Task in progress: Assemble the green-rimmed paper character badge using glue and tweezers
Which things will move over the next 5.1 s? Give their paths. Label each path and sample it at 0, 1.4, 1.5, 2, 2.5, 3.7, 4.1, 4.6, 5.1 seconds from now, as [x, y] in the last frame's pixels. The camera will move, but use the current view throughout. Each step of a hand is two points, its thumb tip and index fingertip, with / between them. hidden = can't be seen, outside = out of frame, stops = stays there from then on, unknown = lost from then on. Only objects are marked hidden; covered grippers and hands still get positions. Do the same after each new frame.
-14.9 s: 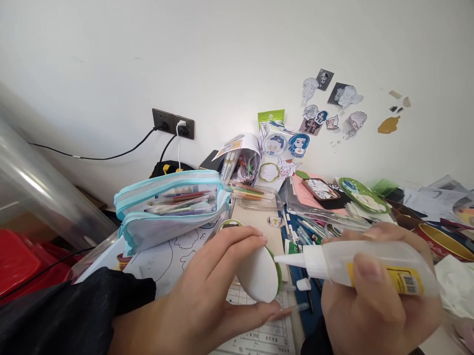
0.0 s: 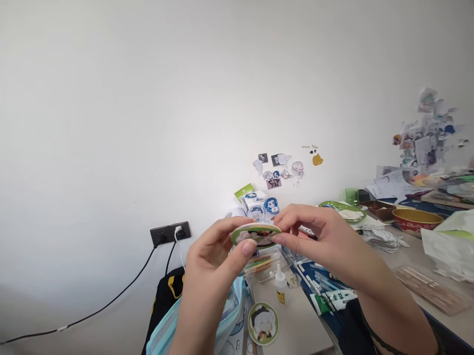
green-rimmed paper character badge: [256, 235] [254, 249] [254, 248] [253, 252] [251, 251] [259, 241] [266, 247] [263, 250] [263, 251]
left hand: [257, 232]/[253, 224] [252, 223]/[251, 229] [252, 221]/[252, 226] [251, 223]/[250, 225] [246, 223]/[249, 222] [267, 246]/[270, 243] [261, 251]/[273, 250] [266, 248]/[274, 254] [273, 246]/[280, 257]
right hand: [272, 234]/[277, 243] [266, 259]/[259, 212] [264, 275]/[251, 213] [262, 264]/[245, 224] [250, 263]/[245, 226] [280, 236]/[282, 239] [285, 237]/[274, 237] [280, 238]/[275, 242] [278, 230]/[279, 240]

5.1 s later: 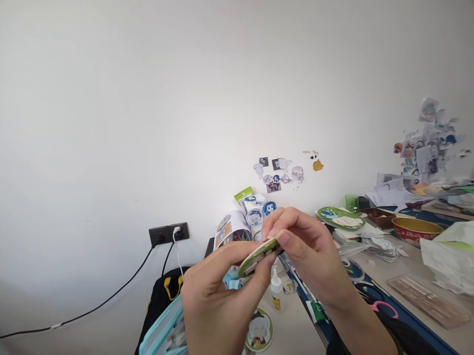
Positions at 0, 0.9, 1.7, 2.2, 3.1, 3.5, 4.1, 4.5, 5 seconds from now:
green-rimmed paper character badge: [260, 256] [265, 250] [261, 245] [262, 242] [266, 251] [264, 258] [251, 262] [247, 267] [242, 286]
left hand: [270, 252]/[276, 263] [274, 241]/[270, 248] [264, 234]/[266, 226] [261, 234]/[264, 223] [264, 243]/[270, 241] [260, 253]/[268, 260] [270, 264]/[256, 263] [269, 271]/[252, 271] [263, 280]/[275, 296]
right hand: [275, 236]/[276, 246] [268, 222]/[272, 237] [275, 222]/[261, 219] [293, 210]/[276, 206] [287, 243]/[293, 265] [286, 259]/[299, 275] [277, 273]/[286, 298] [275, 277]/[278, 300] [268, 284]/[263, 284]

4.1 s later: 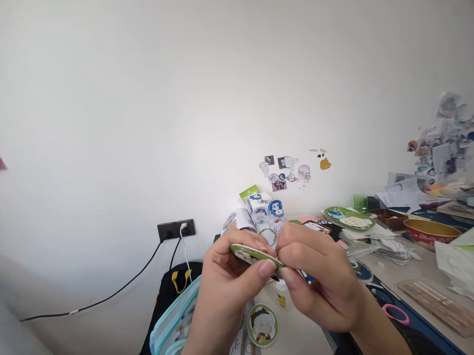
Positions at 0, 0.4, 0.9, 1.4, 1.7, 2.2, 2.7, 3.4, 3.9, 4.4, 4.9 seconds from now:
green-rimmed paper character badge: [258, 257] [253, 262] [248, 279] [242, 292] [243, 287] [256, 250] [264, 249] [264, 259] [254, 256] [243, 257] [244, 259]
left hand: [277, 259]/[262, 258] [275, 266]/[259, 265] [269, 276]/[282, 290] [266, 274]/[271, 304] [272, 275]/[269, 292] [267, 238]/[261, 232] [263, 238]/[259, 232] [268, 250]/[262, 245] [268, 245]/[260, 239] [263, 239]/[253, 244] [262, 239]/[255, 247]
right hand: [283, 269]/[292, 293] [281, 272]/[284, 295] [274, 278]/[269, 278] [282, 282]/[269, 286] [277, 274]/[270, 280] [270, 239]/[279, 255] [283, 215]/[289, 248] [277, 234]/[291, 258] [268, 238]/[284, 261] [264, 252]/[277, 275] [265, 253]/[276, 275]

